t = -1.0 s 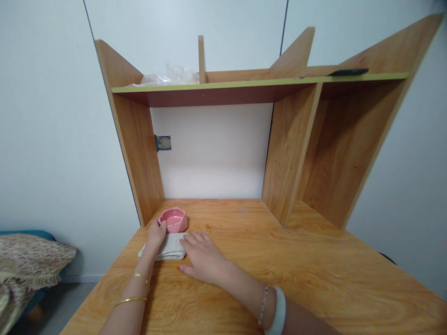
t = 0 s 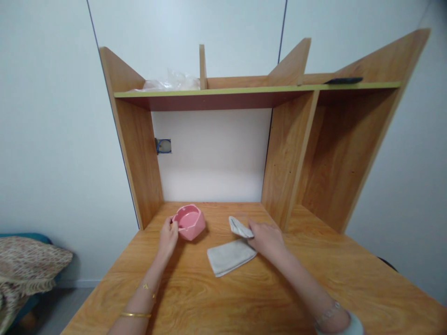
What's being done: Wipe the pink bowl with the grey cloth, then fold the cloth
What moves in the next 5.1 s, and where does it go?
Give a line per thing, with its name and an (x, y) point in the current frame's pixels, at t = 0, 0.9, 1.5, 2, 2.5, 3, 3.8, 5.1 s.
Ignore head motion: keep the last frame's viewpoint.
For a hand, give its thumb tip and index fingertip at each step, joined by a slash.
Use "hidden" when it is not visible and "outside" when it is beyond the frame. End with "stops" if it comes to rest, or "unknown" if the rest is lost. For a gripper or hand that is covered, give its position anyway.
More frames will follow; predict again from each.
pink bowl: (189, 222) (211, 245) (215, 240) (220, 240) (224, 231) (222, 232) (219, 233) (221, 243)
grey cloth: (235, 250) (234, 237) (250, 238) (252, 237) (256, 242) (256, 242) (256, 243) (260, 242)
left hand: (176, 221)/(180, 217) (201, 234)/(208, 224) (209, 238)/(213, 224) (218, 240)/(212, 217) (230, 253)/(217, 227) (227, 252)/(216, 225) (218, 239)/(203, 214) (223, 257)/(213, 222)
right hand: (252, 237)/(250, 231) (236, 239)/(226, 228) (225, 244)/(233, 218) (233, 239)/(234, 224) (230, 237)/(236, 223) unknown

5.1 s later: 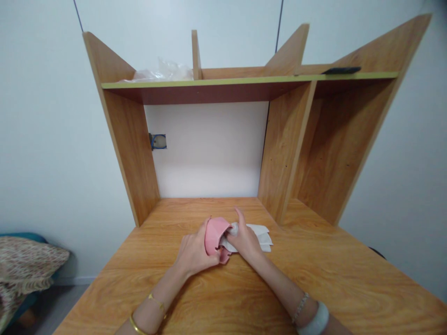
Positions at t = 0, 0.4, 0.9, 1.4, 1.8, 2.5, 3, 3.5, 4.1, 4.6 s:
pink bowl: (217, 237) (217, 237) (223, 221) (221, 225) (219, 230) (217, 241) (221, 223) (220, 225) (220, 232) (217, 234)
grey cloth: (256, 235) (254, 233) (253, 237) (256, 236) (257, 235) (255, 235) (235, 238) (233, 245) (236, 243) (231, 248)
left hand: (219, 251)/(209, 218) (218, 248)/(206, 214) (225, 248)/(205, 212) (222, 248)/(208, 214) (219, 247)/(207, 213) (220, 255)/(216, 224) (217, 238)/(199, 210) (224, 247)/(207, 214) (223, 253)/(212, 217) (217, 249)/(212, 218)
right hand: (227, 232)/(235, 210) (230, 230)/(230, 210) (230, 225)/(231, 217) (227, 226)/(237, 211) (230, 230)/(237, 210) (226, 235)/(230, 214) (235, 228)/(236, 213) (226, 230)/(233, 219) (230, 231)/(237, 211) (225, 236)/(232, 211)

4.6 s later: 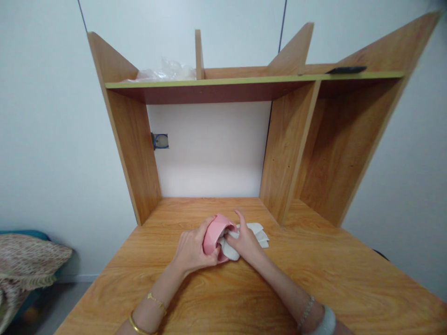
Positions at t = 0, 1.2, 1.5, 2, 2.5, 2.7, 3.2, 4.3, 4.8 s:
pink bowl: (219, 234) (222, 228) (224, 229) (222, 240) (221, 227) (222, 225) (221, 234) (225, 223) (223, 230)
grey cloth: (233, 248) (249, 235) (237, 245) (258, 231) (237, 241) (236, 243) (238, 248) (235, 243) (236, 250)
left hand: (219, 249)/(214, 218) (226, 249)/(213, 224) (225, 250)/(214, 220) (216, 255)/(216, 223) (221, 239)/(211, 218) (229, 246)/(212, 217) (223, 251)/(213, 221) (227, 248)/(209, 215) (222, 248)/(211, 220)
right hand: (227, 236)/(233, 211) (222, 236)/(227, 222) (226, 233)/(234, 216) (232, 232)/(237, 209) (234, 229)/(241, 211) (231, 229)/(238, 214) (230, 238)/(238, 213) (231, 230)/(234, 216) (225, 235)/(236, 216)

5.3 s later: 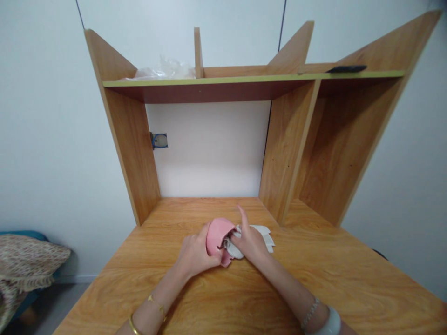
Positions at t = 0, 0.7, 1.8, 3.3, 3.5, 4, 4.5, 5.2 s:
pink bowl: (221, 239) (221, 225) (205, 224) (226, 226) (245, 214) (265, 218) stops
grey cloth: (237, 248) (236, 250) (243, 234) (214, 252) stops
left hand: (220, 252)/(213, 221) (224, 245)/(208, 215) (205, 225)/(197, 221) (212, 226)/(210, 222) (200, 221)/(206, 230) (204, 224)/(208, 236) (204, 225)/(207, 236) (197, 227)/(195, 226)
right hand: (233, 233)/(237, 209) (227, 230)/(234, 215) (248, 224)/(253, 217) (241, 228)/(234, 214) (258, 217)/(253, 206) (277, 218)/(273, 212) (277, 218)/(273, 213) (239, 227)/(241, 234)

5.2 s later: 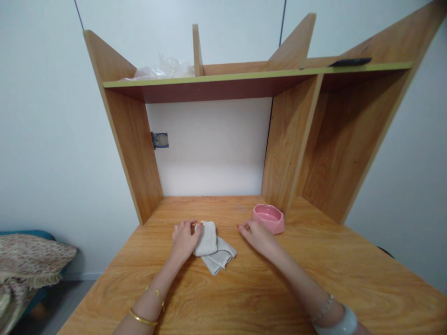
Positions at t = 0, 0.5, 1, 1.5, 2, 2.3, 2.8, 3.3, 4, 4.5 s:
grey cloth: (214, 248) (213, 246) (220, 236) (218, 241) (218, 241) (219, 241) (219, 242) (218, 243) (215, 243) (213, 238)
left hand: (199, 226)/(196, 224) (200, 225)/(199, 224) (185, 216)/(179, 210) (182, 230)/(175, 216) (199, 244)/(205, 238) (195, 247)/(202, 240) (192, 239)/(198, 238) (187, 230)/(190, 233) (177, 230)/(170, 231) (172, 223)/(169, 227)
right hand: (241, 225)/(243, 232) (233, 257)/(232, 254) (249, 233)/(248, 230) (252, 234)/(249, 231) (250, 239)/(247, 241) (252, 241)/(248, 241) (248, 241)/(246, 240) (246, 239)/(246, 241) (254, 248)/(254, 245) (252, 241)/(251, 237)

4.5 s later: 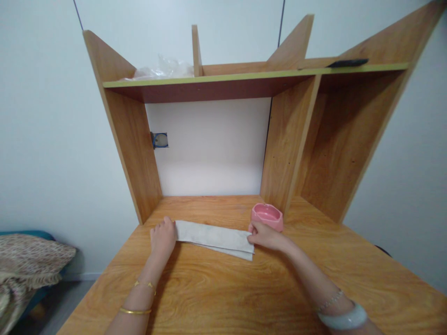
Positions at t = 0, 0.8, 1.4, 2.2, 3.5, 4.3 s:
grey cloth: (212, 237) (220, 236) (235, 243) (249, 250) (242, 249) (274, 242)
left hand: (172, 223)/(169, 226) (205, 232)/(204, 237) (232, 258)/(239, 254) (215, 243)/(217, 246) (220, 246)/(221, 245) (214, 238)/(216, 233)
right hand: (252, 241)/(250, 236) (253, 229)/(251, 222) (250, 213)/(249, 208) (250, 216)/(248, 211) (257, 247)/(267, 252) (293, 236)/(293, 236)

